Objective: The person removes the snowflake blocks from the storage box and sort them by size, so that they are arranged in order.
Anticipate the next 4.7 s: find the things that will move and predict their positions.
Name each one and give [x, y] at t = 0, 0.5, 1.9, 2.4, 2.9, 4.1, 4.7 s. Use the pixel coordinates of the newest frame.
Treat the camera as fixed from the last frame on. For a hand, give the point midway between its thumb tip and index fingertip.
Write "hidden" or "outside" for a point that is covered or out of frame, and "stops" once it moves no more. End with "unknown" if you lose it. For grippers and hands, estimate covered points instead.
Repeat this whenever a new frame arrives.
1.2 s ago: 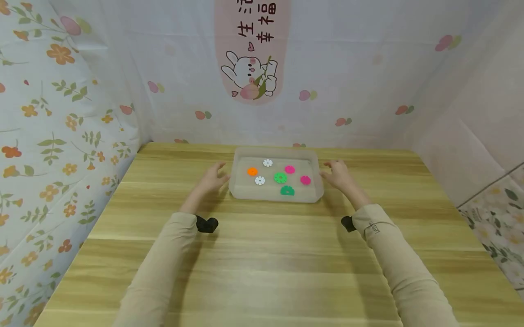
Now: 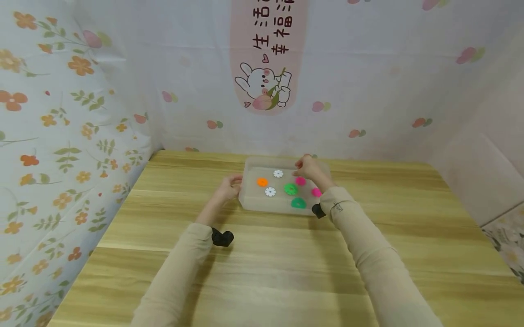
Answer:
white snowflake block: [278, 174] [278, 174] [278, 175] [281, 181] [272, 187] [240, 231] [241, 231]
right hand: [297, 170] [285, 170] [280, 174] [283, 178] [273, 186] [242, 229] [243, 227]

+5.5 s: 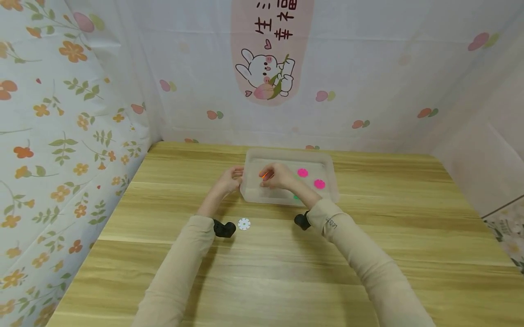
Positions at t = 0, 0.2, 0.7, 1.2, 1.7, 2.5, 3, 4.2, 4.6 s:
white snowflake block: [271, 184] [271, 184] [271, 183] [270, 183] [271, 184] [270, 188] [263, 199] [260, 227] [261, 226]
right hand: [263, 182] [268, 179] [273, 182] [274, 184] [274, 182] [273, 187] [266, 199] [263, 226] [264, 224]

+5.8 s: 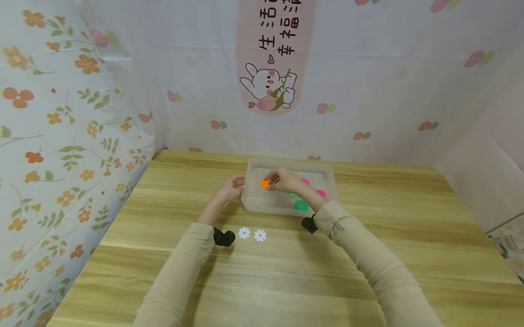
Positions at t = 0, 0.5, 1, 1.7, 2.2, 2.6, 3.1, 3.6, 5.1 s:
orange snowflake block: [265, 183] [265, 183] [264, 184] [264, 184] [267, 184] [272, 188] [277, 194] [276, 212] [273, 238]
right hand: [269, 186] [268, 180] [270, 182] [267, 184] [271, 184] [274, 189] [279, 194] [279, 211] [276, 228]

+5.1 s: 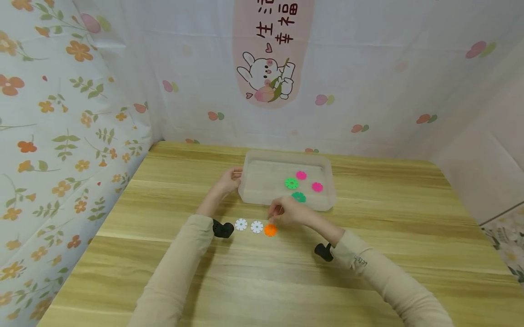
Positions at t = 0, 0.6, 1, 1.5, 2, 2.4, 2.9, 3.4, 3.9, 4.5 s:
pink snowflake block: [317, 187] [317, 187] [317, 187] [314, 185] [313, 189] [308, 191] [296, 195] [291, 208] [286, 228] [284, 232]
right hand: [273, 220] [296, 189] [312, 182] [318, 188] [317, 190] [311, 190] [299, 194] [297, 208] [292, 227] [290, 229]

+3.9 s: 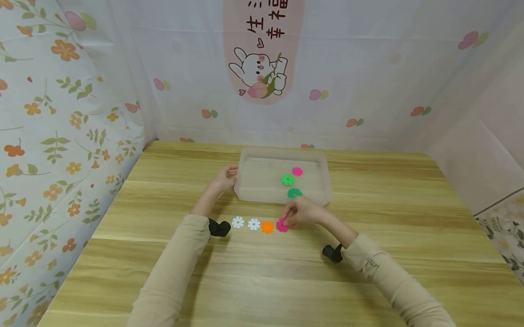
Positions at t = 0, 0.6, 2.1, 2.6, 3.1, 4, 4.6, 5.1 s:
pink snowflake block: [297, 171] [297, 171] [297, 171] [297, 171] [295, 172] [299, 170] [303, 179] [303, 189]
right hand: [288, 224] [287, 226] [299, 173] [300, 170] [300, 172] [303, 169] [307, 177] [307, 187]

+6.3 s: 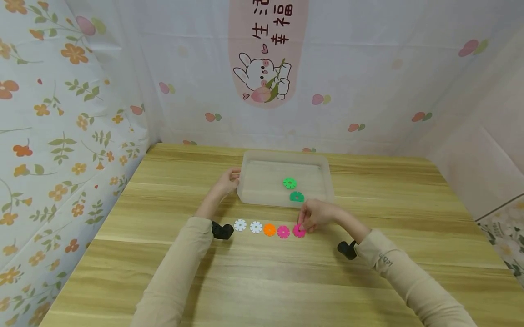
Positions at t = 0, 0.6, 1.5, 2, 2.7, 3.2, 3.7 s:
right hand: [305, 230] [304, 228] [296, 193] [295, 180] [296, 178] [291, 183] [292, 184]

